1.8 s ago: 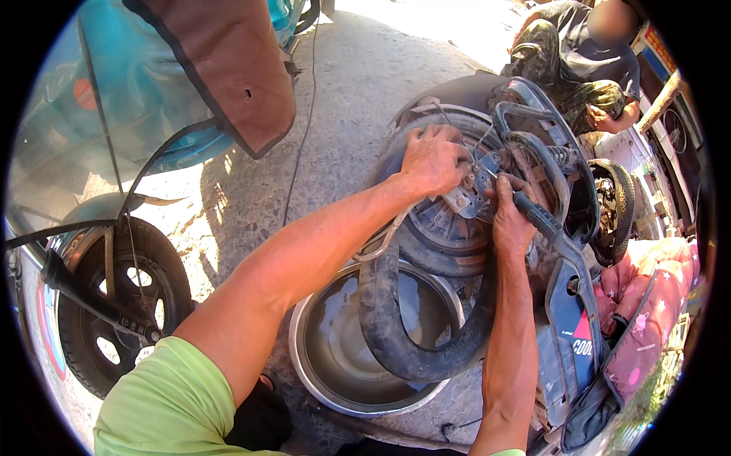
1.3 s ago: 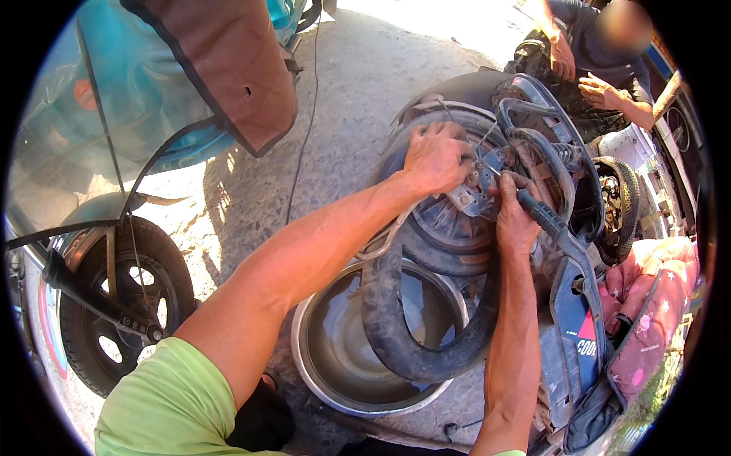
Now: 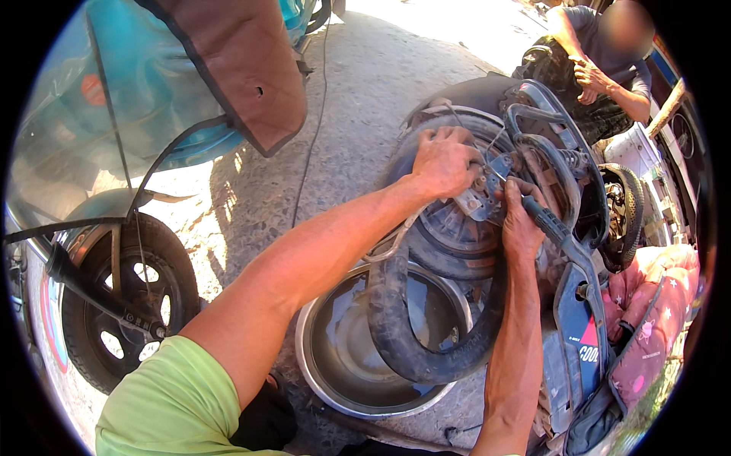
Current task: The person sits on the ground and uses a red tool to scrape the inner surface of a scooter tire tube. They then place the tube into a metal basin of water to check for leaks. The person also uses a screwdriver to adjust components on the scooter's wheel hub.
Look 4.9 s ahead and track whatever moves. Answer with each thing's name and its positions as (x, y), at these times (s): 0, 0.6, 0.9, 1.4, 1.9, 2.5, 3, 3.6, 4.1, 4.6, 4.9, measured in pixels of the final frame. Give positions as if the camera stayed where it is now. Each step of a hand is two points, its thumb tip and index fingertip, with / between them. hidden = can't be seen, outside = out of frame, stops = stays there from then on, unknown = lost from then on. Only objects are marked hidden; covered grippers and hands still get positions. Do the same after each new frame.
screwdriver with dark green handle: (535, 210) (533, 211) (531, 212) (528, 209) (519, 206) (523, 210) stops

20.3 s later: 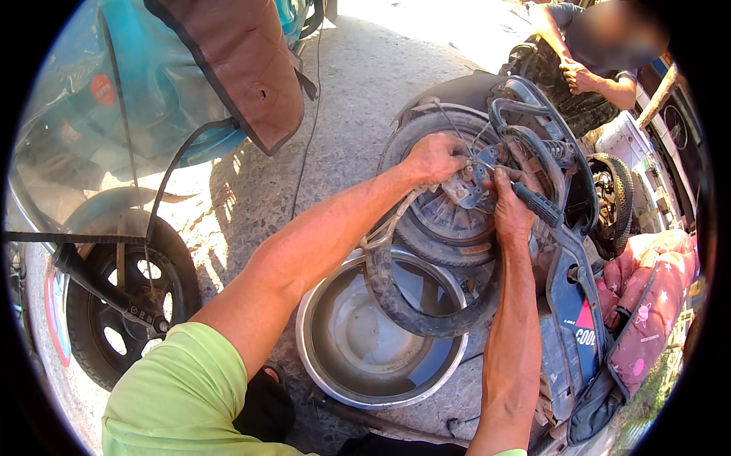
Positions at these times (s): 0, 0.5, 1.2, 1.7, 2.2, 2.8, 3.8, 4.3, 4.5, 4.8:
screwdriver with dark green handle: (527, 195) (527, 195) (527, 196) (527, 195) (519, 315) (464, 391) (451, 404) stops
black rubber inner tube: (428, 325) (428, 325) (428, 325) (428, 325) (428, 325) (438, 317) (499, 307) (520, 275) (528, 265) (506, 258)
left hand: (462, 163)/(461, 159) (462, 163)/(460, 158) (462, 162)/(461, 157) (463, 162)/(459, 159) (450, 163)/(445, 144) (374, 272)/(385, 265) (467, 250)/(480, 247) (484, 221)/(489, 215) (495, 207)/(491, 197) (452, 259)/(473, 200)
right hand: (499, 170)/(496, 170) (499, 170)/(495, 170) (498, 170)/(495, 171) (497, 169)/(495, 170) (495, 286)/(488, 282) (451, 406)/(457, 410) (528, 335)/(550, 300) (516, 305)/(531, 265) (524, 286)/(531, 254) (540, 270)/(540, 244)

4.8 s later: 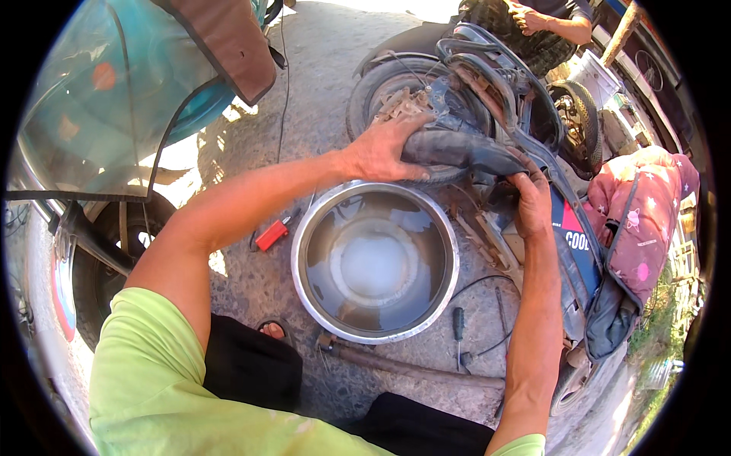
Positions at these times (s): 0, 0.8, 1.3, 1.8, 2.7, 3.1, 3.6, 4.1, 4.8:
black rubber inner tube: (466, 150) (474, 180) (497, 177) (481, 194) (478, 133) (486, 157) (490, 149) stops
red rotary grinding tool: (272, 235) (272, 235) (272, 235) (272, 235) (272, 235) (272, 235) (272, 235) (278, 230) (360, 112)
left hand: (422, 169)/(430, 115) (469, 135)/(474, 123) (473, 151)/(489, 118) (535, 165)/(526, 150) (573, 191)/(550, 206) (477, 30)/(491, 57) (363, 111)/(357, 125) (287, 238)/(274, 230) (372, 128)/(364, 125)
right hand: (509, 171)/(505, 151) (457, 205)/(452, 179) (496, 197)/(480, 189) (479, 203)/(464, 183) (450, 198)/(463, 179) (461, 199)/(466, 181) (478, 193)/(478, 179) (469, 182)/(471, 168) (467, 186)/(470, 169)

